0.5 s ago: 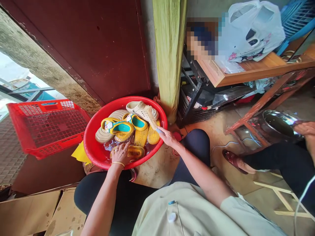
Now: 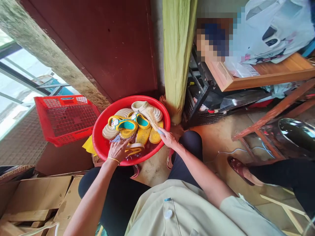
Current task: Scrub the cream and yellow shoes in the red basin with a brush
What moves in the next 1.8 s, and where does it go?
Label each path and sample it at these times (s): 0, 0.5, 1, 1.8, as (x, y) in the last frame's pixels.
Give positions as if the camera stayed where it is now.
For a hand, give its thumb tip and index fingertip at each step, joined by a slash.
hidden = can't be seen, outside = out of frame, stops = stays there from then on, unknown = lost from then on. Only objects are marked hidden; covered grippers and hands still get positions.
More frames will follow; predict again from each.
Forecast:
yellow shoe with blue insole: (129, 150) (128, 111) (129, 117) (131, 119)
left hand: (129, 151)/(129, 141) (125, 119)/(127, 113) (127, 126)/(127, 119) (146, 144)/(142, 134)

